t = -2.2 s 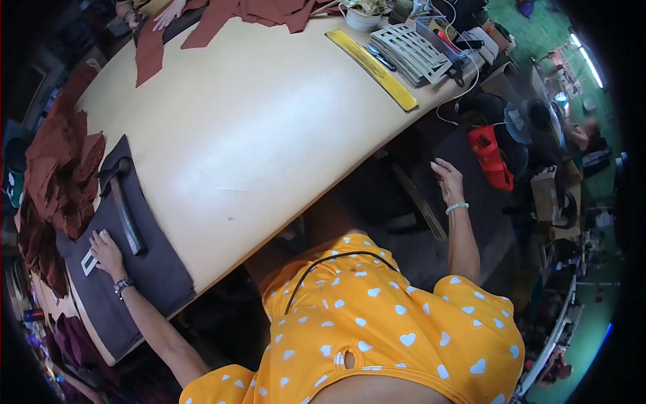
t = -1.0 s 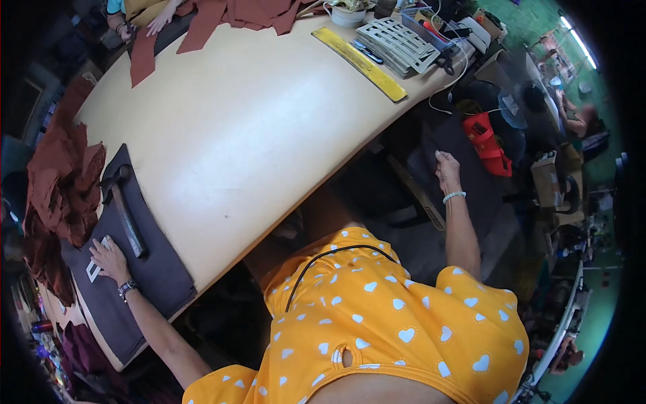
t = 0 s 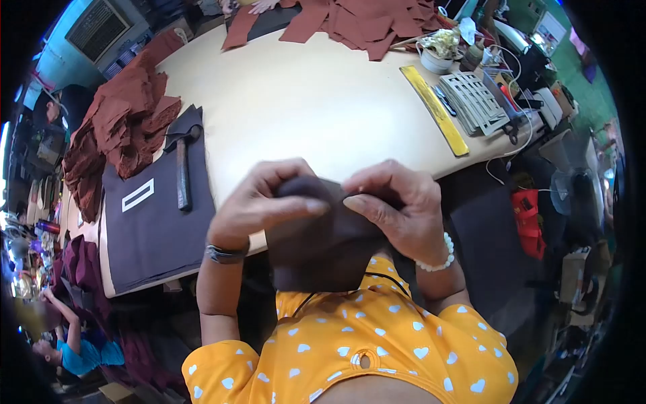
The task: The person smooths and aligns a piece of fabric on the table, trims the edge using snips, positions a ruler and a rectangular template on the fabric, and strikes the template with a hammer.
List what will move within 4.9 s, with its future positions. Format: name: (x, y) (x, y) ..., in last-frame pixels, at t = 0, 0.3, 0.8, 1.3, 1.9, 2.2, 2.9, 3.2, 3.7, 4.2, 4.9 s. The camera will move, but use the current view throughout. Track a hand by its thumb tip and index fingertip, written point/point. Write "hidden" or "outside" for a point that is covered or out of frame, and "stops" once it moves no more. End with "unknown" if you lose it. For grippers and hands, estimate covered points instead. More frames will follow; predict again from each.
dark gray fabric panel: (318, 237) (295, 206) (297, 153) (258, 31) (293, 99) (320, 150) (262, 165) (266, 172) (288, 159) (297, 142) (294, 142)
left hand: (315, 205)/(314, 191) (239, 135)/(240, 122) (214, 89)/(212, 88) (144, 6)/(144, 2) (218, 158)/(223, 149) (264, 191)/(261, 180) (237, 151)/(214, 136) (231, 175)/(195, 153) (251, 153)/(248, 133) (256, 151)/(254, 136) (261, 156)/(254, 134)
right hand: (345, 207)/(347, 186) (360, 225)/(356, 206) (372, 82)/(376, 89) outside (425, 113)/(417, 106) (440, 131)/(442, 121) (286, 146)/(297, 130) (279, 128)/(304, 109) (312, 111)/(322, 91) (330, 108)/(346, 85) (335, 107)/(346, 81)

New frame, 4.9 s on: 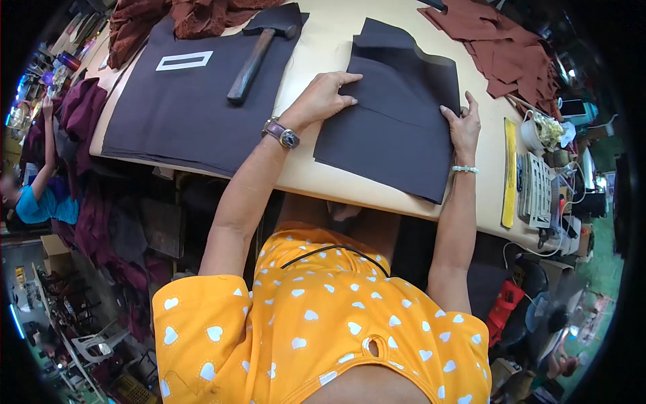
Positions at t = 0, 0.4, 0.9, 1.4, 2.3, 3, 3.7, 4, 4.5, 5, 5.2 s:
dark gray fabric panel: (392, 111) (391, 111) (391, 112) (391, 112) (392, 114) (396, 108) (389, 147) (392, 145) (398, 155) stops
black thread snips: (520, 175) (520, 175) (520, 175) (520, 175) (520, 175) (520, 175) (520, 175) (520, 175) (521, 164) (475, 135) (476, 138)
left hand: (354, 102)/(360, 76) (353, 105)/(359, 81) (351, 101)/(357, 78) (351, 103)/(356, 81) (445, 185)/(443, 144) unknown
right hand: (443, 109)/(465, 96) (442, 109)/(465, 94) (441, 108)/(464, 95) (441, 109)/(465, 95) (441, 109)/(464, 98) (462, 131)/(465, 109) (450, 136)/(466, 111) (446, 140)/(467, 116) (521, 162)/(520, 163) (482, 128)/(474, 114) (481, 130)/(472, 117)

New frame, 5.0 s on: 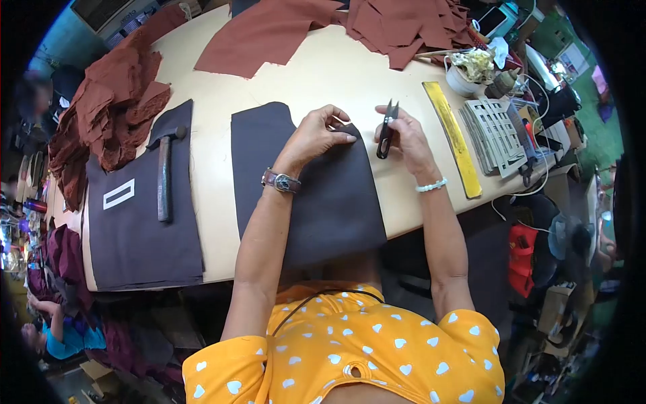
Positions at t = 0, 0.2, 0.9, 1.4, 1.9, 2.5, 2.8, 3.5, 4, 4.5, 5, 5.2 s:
dark gray fabric panel: (318, 197) (314, 195) (318, 192) (317, 193) (317, 191) (316, 192) (316, 193) (312, 211) (288, 209) (280, 196) (280, 192) (280, 187)
black thread snips: (387, 131) (389, 133) (372, 128) (372, 131) (371, 131) (371, 131) (372, 130) (374, 173) hidden hidden hidden hidden
left hand: (353, 140)/(348, 123) (353, 141)/(348, 117) (357, 125)/(356, 110) stops
right hand: (390, 118)/(377, 108) (390, 121)/(376, 112) (378, 126)/(367, 128) (378, 131)/(372, 118) (377, 131)/(373, 117) (377, 131)/(375, 115) (380, 130)/(378, 114) (360, 173)/(378, 140) (354, 181)/(367, 149) (281, 213)/(273, 190) (275, 213)/(271, 195) (275, 214)/(271, 195)

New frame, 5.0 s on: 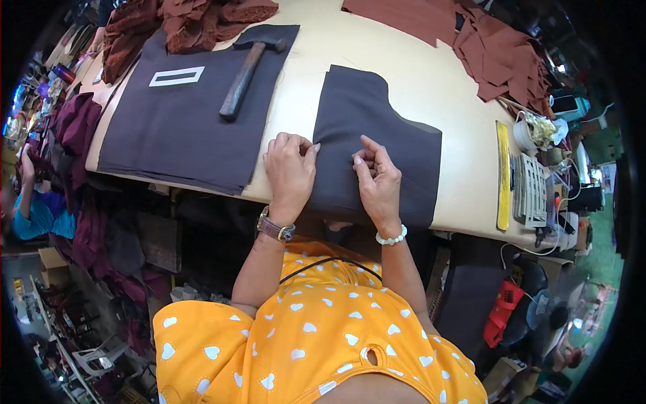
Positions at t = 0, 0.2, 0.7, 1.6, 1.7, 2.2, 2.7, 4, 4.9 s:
dark gray fabric panel: (368, 141) (372, 138) (380, 144) (405, 170) (403, 168) (414, 161) (427, 180) (394, 173) (394, 173)
yellow ruler: (504, 175) (504, 175) (504, 175) (504, 175) (504, 175) (504, 175) (504, 175) (514, 162) (404, 168)
left hand: (314, 145)/(305, 146) (317, 144)/(310, 141) (340, 154)/(324, 130) (295, 140)/(293, 113) (292, 138)/(290, 109) (295, 138)/(298, 105) (328, 162)/(314, 130) (352, 165)/(337, 126) (329, 173)/(328, 151)
right hand: (359, 158)/(362, 140) (359, 158)/(362, 140) (356, 154)/(362, 145) (486, 179)/(497, 165) (491, 178)/(505, 158) (498, 179)/(504, 161) (461, 224)/(480, 207) (534, 202)/(542, 200) (469, 194)/(480, 184)

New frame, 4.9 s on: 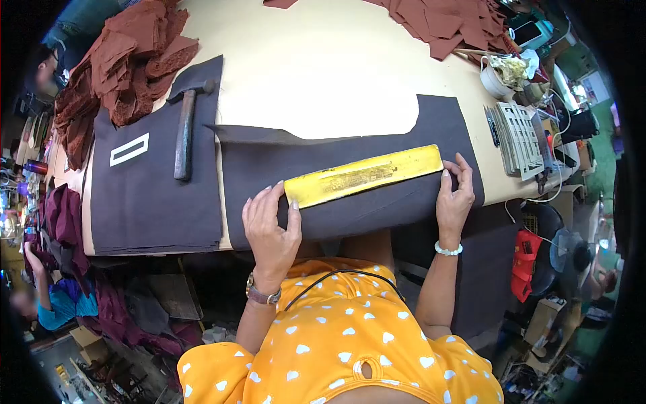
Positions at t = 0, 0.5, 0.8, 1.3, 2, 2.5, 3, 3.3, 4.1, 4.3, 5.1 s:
yellow ruler: (363, 175) (357, 157) (355, 155) (355, 154) (355, 155) (355, 154) (361, 152) stops
long white rectangular slotted template: hidden hidden hidden hidden hidden hidden hidden hidden (518, 129) (505, 123) (553, 123)
left hand: (289, 205)/(280, 185) (293, 192)/(274, 162) (292, 189)/(273, 161) (296, 191)/(276, 162) (295, 192)/(278, 165) (294, 190)/(289, 173) (302, 185)/(301, 164) stops
right hand: (448, 172)/(457, 157) (446, 168)/(452, 148) (447, 166)/(451, 147) (445, 165)/(451, 148) (442, 165)/(451, 147) (434, 163)/(434, 156) (508, 151)/(510, 147) (527, 177)/(537, 179) (517, 159)/(531, 145) (510, 151)/(520, 140) (544, 143)/(539, 141)

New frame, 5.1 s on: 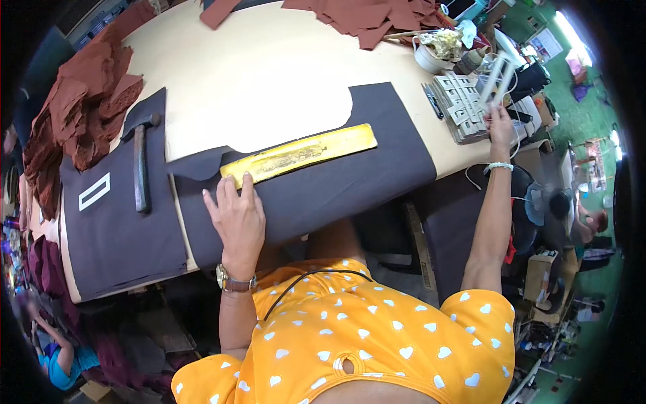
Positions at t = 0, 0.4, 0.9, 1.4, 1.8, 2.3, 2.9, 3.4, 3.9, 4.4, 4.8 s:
yellow ruler: (300, 154) (300, 154) (300, 154) (300, 154) (300, 154) (300, 154) (300, 154) (300, 154) (300, 154) (300, 147) (410, 93)
long white rectangular slotted template: (496, 83) (363, 140) (303, 184) (291, 182) (294, 180) (293, 179) (302, 178) (303, 184) stops
left hand: (250, 193)/(245, 175) (240, 175)/(239, 171) (244, 186)/(237, 174) (254, 193)/(238, 174) (254, 193)/(240, 175) (253, 193)/(241, 174) (269, 220)/(268, 191) (269, 221)/(269, 194) (270, 221)/(267, 196) (225, 197)/(207, 182) (219, 200)/(201, 186)
right hand: (491, 104)/(485, 104) (415, 132)/(406, 121) (352, 170)/(352, 160) (351, 166)/(351, 157) (359, 168)/(357, 157) (354, 166)/(356, 157) (264, 222)/(279, 176) (341, 176)/(374, 143) (325, 204)/(343, 168) (318, 163)/(312, 143) (413, 108)/(425, 107)

